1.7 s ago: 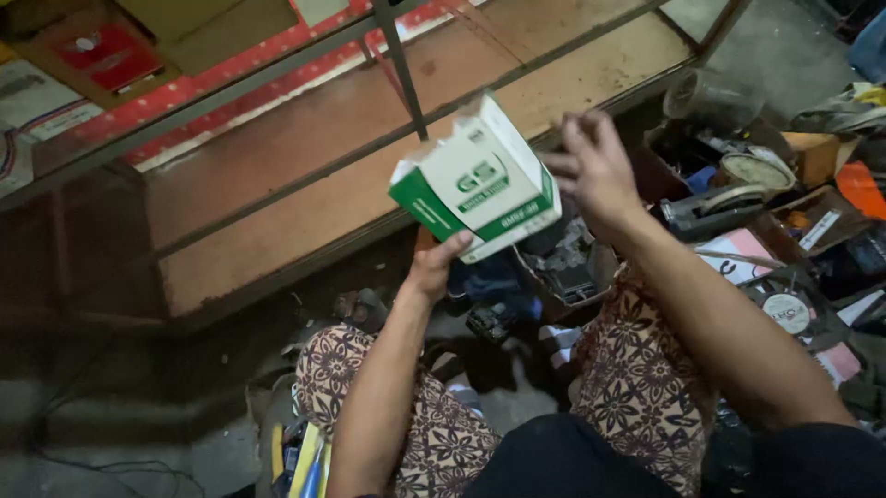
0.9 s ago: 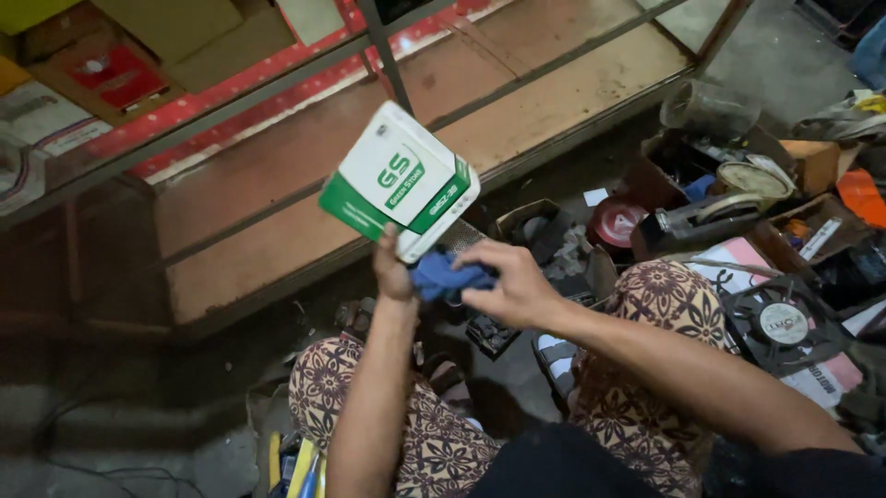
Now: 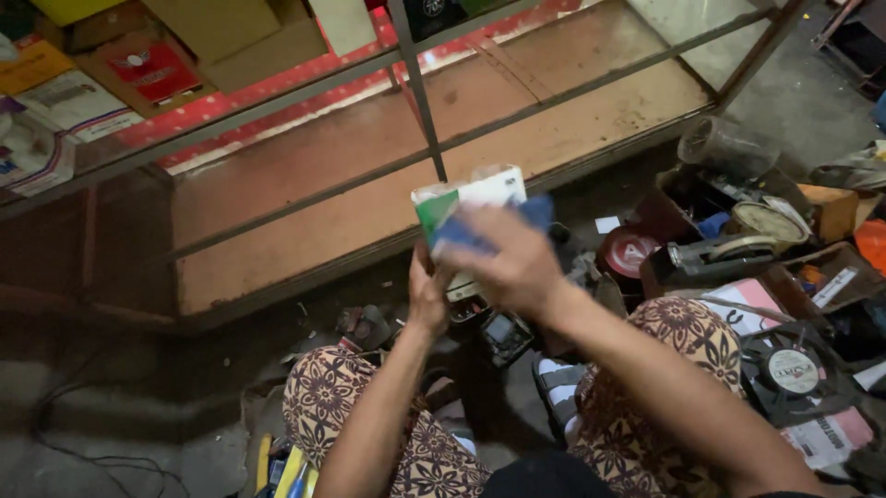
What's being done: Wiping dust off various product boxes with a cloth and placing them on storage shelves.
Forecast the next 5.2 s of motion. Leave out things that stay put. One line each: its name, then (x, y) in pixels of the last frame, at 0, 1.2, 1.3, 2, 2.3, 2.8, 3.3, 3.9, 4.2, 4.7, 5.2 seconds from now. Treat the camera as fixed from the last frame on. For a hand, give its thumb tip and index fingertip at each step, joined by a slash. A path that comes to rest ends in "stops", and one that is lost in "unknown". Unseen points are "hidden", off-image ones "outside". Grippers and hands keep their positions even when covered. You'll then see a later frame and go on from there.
green and white GS battery box: (468, 221) (475, 243) (474, 238) (494, 288) (462, 243) (458, 242) (458, 262) (463, 274) (473, 289) (434, 238) (440, 256)
blue cloth: (491, 227) (479, 251) (459, 272) (504, 207) (478, 272) (512, 270) (546, 212) (529, 218) (509, 221) (469, 273) (501, 223)
left hand: (461, 264)/(449, 237) (430, 273)/(465, 247) (430, 274)/(468, 247) (450, 275)/(485, 270) (420, 263)/(451, 238) (405, 241)/(452, 236) (406, 261)/(436, 236) (423, 268)/(457, 248) (442, 279)/(474, 269) (383, 249)/(408, 224) (386, 264)/(416, 234)
right hand: (456, 259)/(439, 247) (455, 284)/(445, 256) (449, 309)/(439, 284) (476, 229)/(479, 208) (449, 323)/(450, 304) (451, 330)/(451, 309) (492, 232)/(505, 222) (483, 245)/(495, 232) (468, 249)/(473, 234) (445, 322)/(444, 301) (492, 226)/(493, 201)

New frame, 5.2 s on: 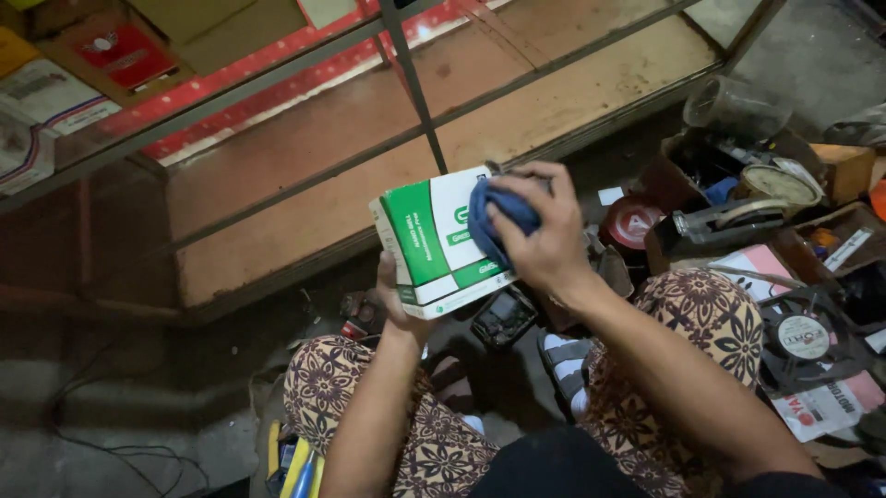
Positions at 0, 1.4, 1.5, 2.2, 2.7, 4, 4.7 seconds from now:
green and white GS battery box: (440, 242) (416, 226) (412, 228) (445, 234) (457, 254) (466, 238) (492, 258)
blue cloth: (498, 217) (500, 232) (497, 236) (484, 250) (481, 221) (513, 237) (539, 214)
left hand: (384, 252)/(414, 220) (366, 252)/(398, 210) (360, 252)/(392, 207) (403, 244)/(432, 218) (445, 258)/(452, 234) (458, 244)/(449, 227) (495, 272)/(468, 239)
right hand: (493, 209)/(493, 183) (480, 248)/(488, 217) (478, 253)/(483, 225) (471, 278)/(463, 252) (461, 251)/(481, 196) (500, 262)/(491, 238) (520, 231)/(521, 205)

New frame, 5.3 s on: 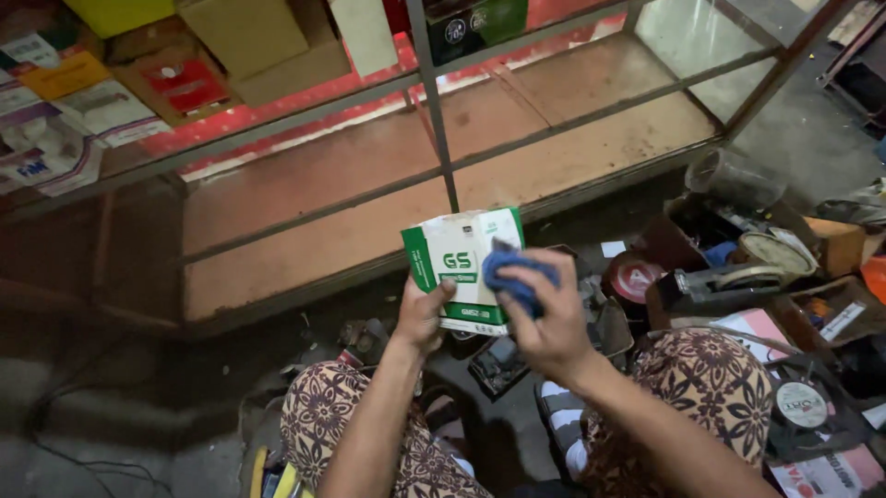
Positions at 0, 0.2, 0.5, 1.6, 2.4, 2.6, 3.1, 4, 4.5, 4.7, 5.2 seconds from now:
green and white GS battery box: (462, 271) (477, 283) (471, 276) (486, 290) (472, 277) (485, 292) (487, 287) (451, 257) (451, 258) (454, 261) (479, 275)
blue cloth: (515, 277) (543, 246) (518, 275) (539, 265) (519, 286) (546, 251) (554, 246) (529, 290) (520, 312) (510, 338) (537, 272)
left hand: (454, 280)/(437, 259) (475, 298)/(454, 265) (469, 286)/(445, 259) (486, 299)/(460, 266) (468, 286)/(449, 266) (481, 300)/(458, 269) (487, 298)/(461, 264) (436, 266)/(420, 251) (455, 279)/(410, 252) (481, 288)/(400, 252) (502, 305)/(444, 256)
right hand: (497, 291)/(499, 272) (526, 260)/(530, 238) (500, 292)/(505, 276) (521, 267)/(533, 258) (504, 287)/(517, 280) (527, 249)/(542, 244) (540, 242)/(550, 238) (514, 277)/(517, 274) (524, 258)/(525, 253) (526, 265)/(537, 273) (517, 278)/(534, 262)

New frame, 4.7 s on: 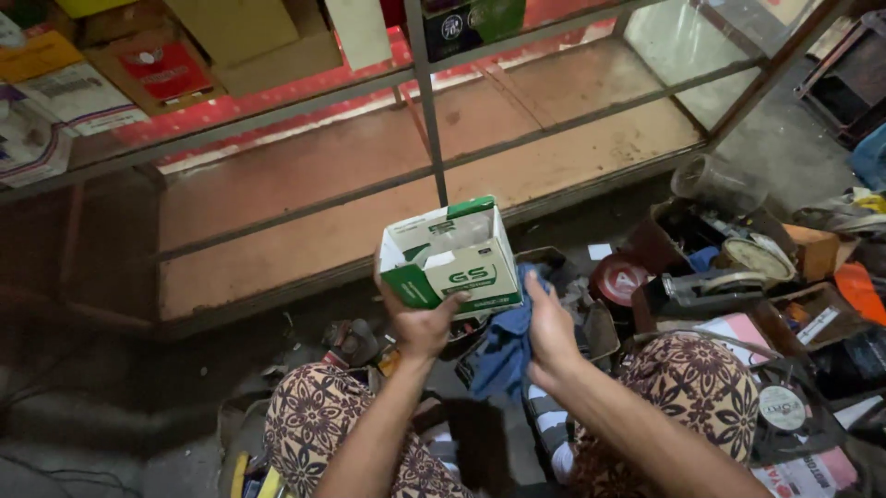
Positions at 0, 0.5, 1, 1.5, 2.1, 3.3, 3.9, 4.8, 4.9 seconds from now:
green and white GS battery box: (450, 260) (475, 274) (473, 274) (464, 290) (474, 307) (474, 294) (455, 284) (476, 299) (481, 311)
blue cloth: (507, 339) (535, 272) (542, 257) (533, 272) (538, 239) (500, 264) (482, 295) (514, 258) (522, 244)
left hand: (477, 288)/(396, 250) (498, 306)/(439, 255) (427, 282)/(415, 251) (406, 306)/(437, 274) (437, 320)/(464, 298) (455, 304)/(469, 281) (438, 288)/(434, 248) (461, 311)/(472, 275) (467, 316)/(466, 255)
right hand: (524, 265)/(533, 274) (515, 278)/(533, 262) (500, 289)/(539, 228) (519, 268)/(522, 245) (516, 253)/(525, 215) (488, 283)/(498, 276) (468, 313)/(472, 298) (502, 269)/(506, 257) (519, 258)/(520, 241)

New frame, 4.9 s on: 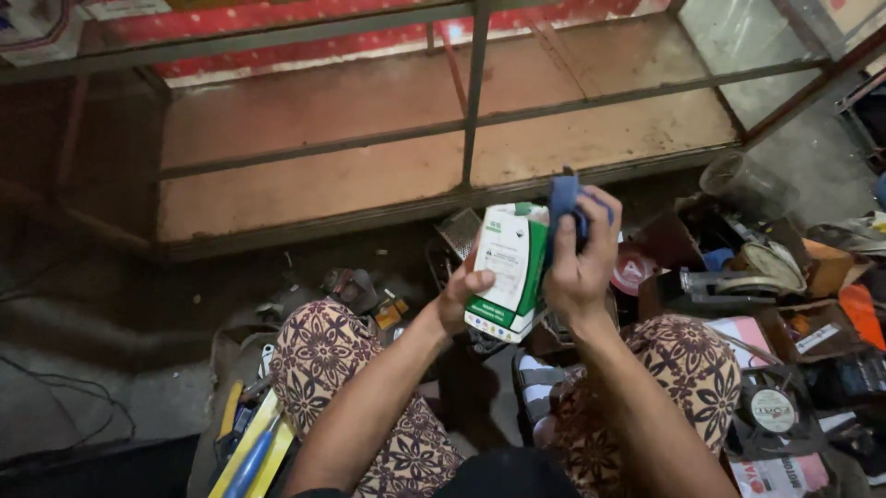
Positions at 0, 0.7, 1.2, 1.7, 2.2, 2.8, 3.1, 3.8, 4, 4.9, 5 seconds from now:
green and white GS battery box: (509, 271) (518, 269) (457, 225) (461, 218) (449, 219) (423, 211) (461, 216) (485, 203) (495, 216) (494, 233) (514, 261)
blue cloth: (569, 208) (628, 191) (535, 226) (516, 247) (532, 239) (523, 247) (519, 260) (569, 256) (549, 293) (555, 252) (620, 220)
left hand: (495, 273)/(501, 212) (473, 271)/(511, 242) (408, 235)/(436, 198) (428, 243)/(448, 214) (410, 246)/(430, 214) (374, 244)/(396, 199) (454, 228)/(410, 176) (428, 217)/(446, 188) (431, 210)/(432, 186) (447, 226)/(464, 213) (467, 240)/(480, 224)
right hand: (563, 221)/(566, 204) (631, 187)/(632, 179) (520, 228)/(529, 222) (510, 246)/(515, 240) (521, 244)/(528, 238) (533, 230)/(533, 221) (455, 302)/(515, 229) (558, 273)/(566, 219) (519, 323)/(530, 291) (549, 246)/(561, 244) (623, 207)/(632, 211)

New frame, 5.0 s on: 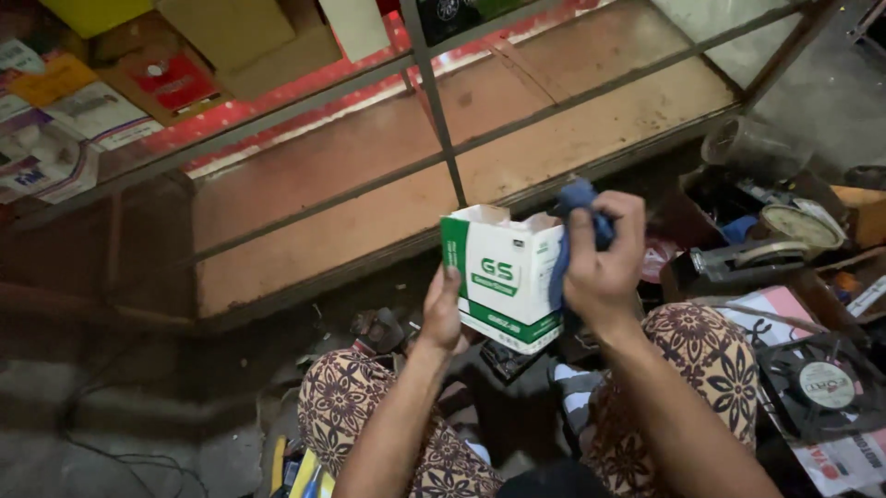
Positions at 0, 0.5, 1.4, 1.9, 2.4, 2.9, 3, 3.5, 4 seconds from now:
green and white GS battery box: (503, 278) (480, 243) (511, 266) (494, 267) (512, 315) (499, 303) (501, 311) (503, 306) (479, 256)
blue cloth: (579, 224) (517, 240) (572, 218) (571, 234) (557, 296) (583, 242) (559, 265) (575, 233) (588, 243)
left hand: (452, 267)/(464, 249) (437, 249)/(455, 241) (470, 254)/(466, 240) (442, 256)/(448, 238) (486, 287)/(492, 270) (464, 277)/(473, 259) (476, 285)/(482, 266) (462, 286)/(476, 254) (423, 251)/(441, 230)
right hand: (579, 211)/(587, 214) (503, 245)/(517, 241) (569, 206)/(574, 201) (579, 216)/(582, 206) (531, 296)/(526, 286) (572, 219)/(577, 209) (539, 257)/(543, 242) (571, 201)/(578, 196) (601, 184)/(600, 180)

